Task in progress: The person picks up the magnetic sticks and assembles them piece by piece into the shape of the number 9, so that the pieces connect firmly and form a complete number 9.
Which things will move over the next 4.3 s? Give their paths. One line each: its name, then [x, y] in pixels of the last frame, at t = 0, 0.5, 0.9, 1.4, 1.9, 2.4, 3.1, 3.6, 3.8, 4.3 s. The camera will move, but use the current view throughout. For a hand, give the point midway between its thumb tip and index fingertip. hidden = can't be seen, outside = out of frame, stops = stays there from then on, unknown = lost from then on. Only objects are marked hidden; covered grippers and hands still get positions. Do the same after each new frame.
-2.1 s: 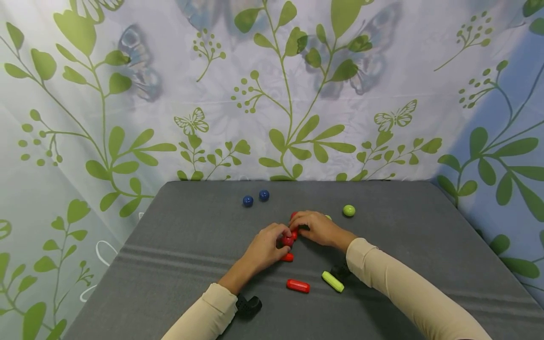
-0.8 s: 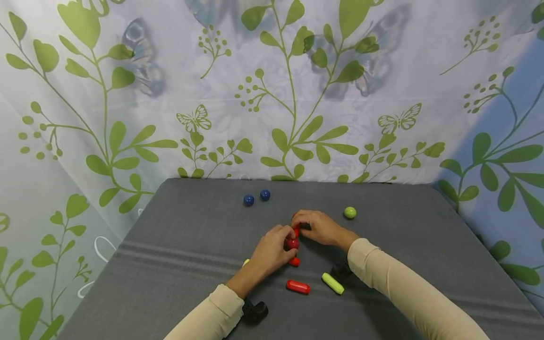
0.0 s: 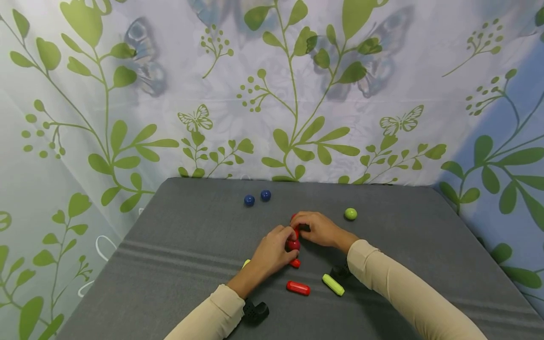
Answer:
lime green magnetic stick: [333, 284] [333, 284] [333, 284] [333, 284] [333, 283] [334, 278] [329, 265] [317, 248] [313, 245] [309, 245]
right hand: [299, 233] [301, 229] [321, 225] [324, 265] [335, 285] [338, 282] [334, 270] [322, 254] [318, 252] [314, 250]

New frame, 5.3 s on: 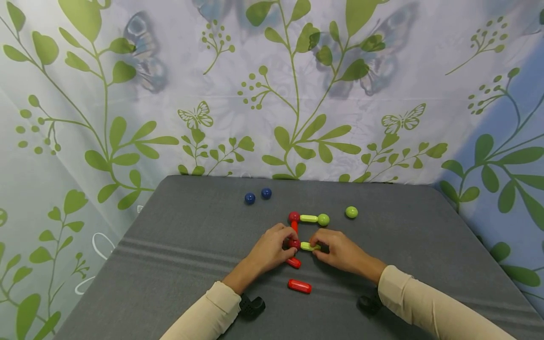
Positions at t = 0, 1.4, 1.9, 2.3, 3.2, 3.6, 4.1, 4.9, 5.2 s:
red magnetic stick: [293, 263] [293, 263] [293, 263] [293, 262] [297, 262] [317, 242] [331, 229] stops
left hand: [300, 247] [300, 247] [299, 246] [301, 246] [300, 246] [300, 247] [303, 234] [316, 219] [316, 219]
right hand: [316, 253] [306, 257] [297, 267] [295, 270] [303, 266] [320, 247] [335, 233] [333, 229] [332, 229]

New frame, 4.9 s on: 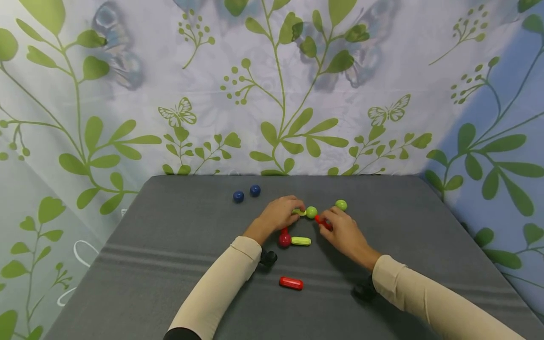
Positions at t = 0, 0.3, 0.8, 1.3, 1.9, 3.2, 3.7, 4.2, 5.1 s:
red magnetic stick: [323, 222] [322, 222] [319, 220] [318, 220] [315, 222] stops
left hand: [306, 215] [306, 215] [305, 214] [305, 214] [305, 213] [304, 213] [304, 214] [308, 225] [306, 243]
right hand: [323, 224] [322, 224] [321, 224] [321, 224] [319, 226] [319, 226] [318, 227] [336, 204] [344, 207]

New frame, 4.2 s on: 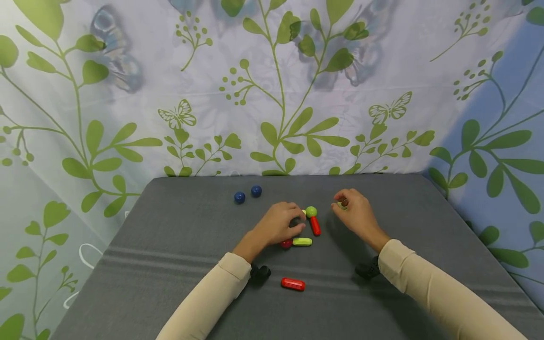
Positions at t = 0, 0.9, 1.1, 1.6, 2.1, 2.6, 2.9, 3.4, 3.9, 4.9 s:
lime green magnetic ball: [343, 204] [343, 204] [343, 205] [342, 205] [341, 205] [324, 213] [319, 217] [322, 217] [321, 227] [318, 237]
left hand: [309, 225] [307, 244] [306, 244] stops
right hand: [337, 204] [346, 207] [346, 207] [345, 208] [345, 208] [336, 210] [321, 221] [324, 222] [324, 232] [321, 241]

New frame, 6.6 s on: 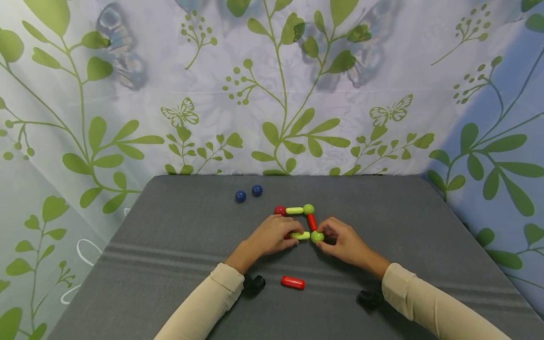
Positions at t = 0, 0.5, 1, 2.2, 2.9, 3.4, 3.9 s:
right hand: [321, 240] [320, 241] [317, 242] [314, 229] stops

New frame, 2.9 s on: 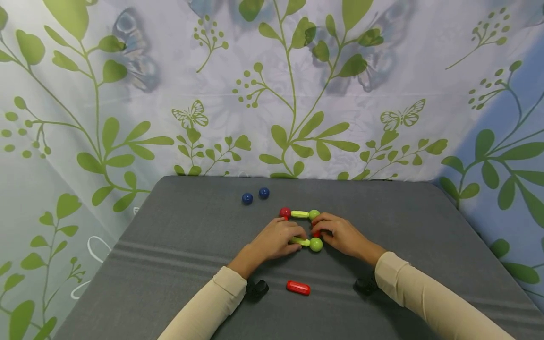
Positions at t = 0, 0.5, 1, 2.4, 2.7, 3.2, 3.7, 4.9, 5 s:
right hand: [320, 236] [319, 235] [318, 236] [318, 234] [318, 235] [317, 234] [317, 232] [301, 281] [301, 283]

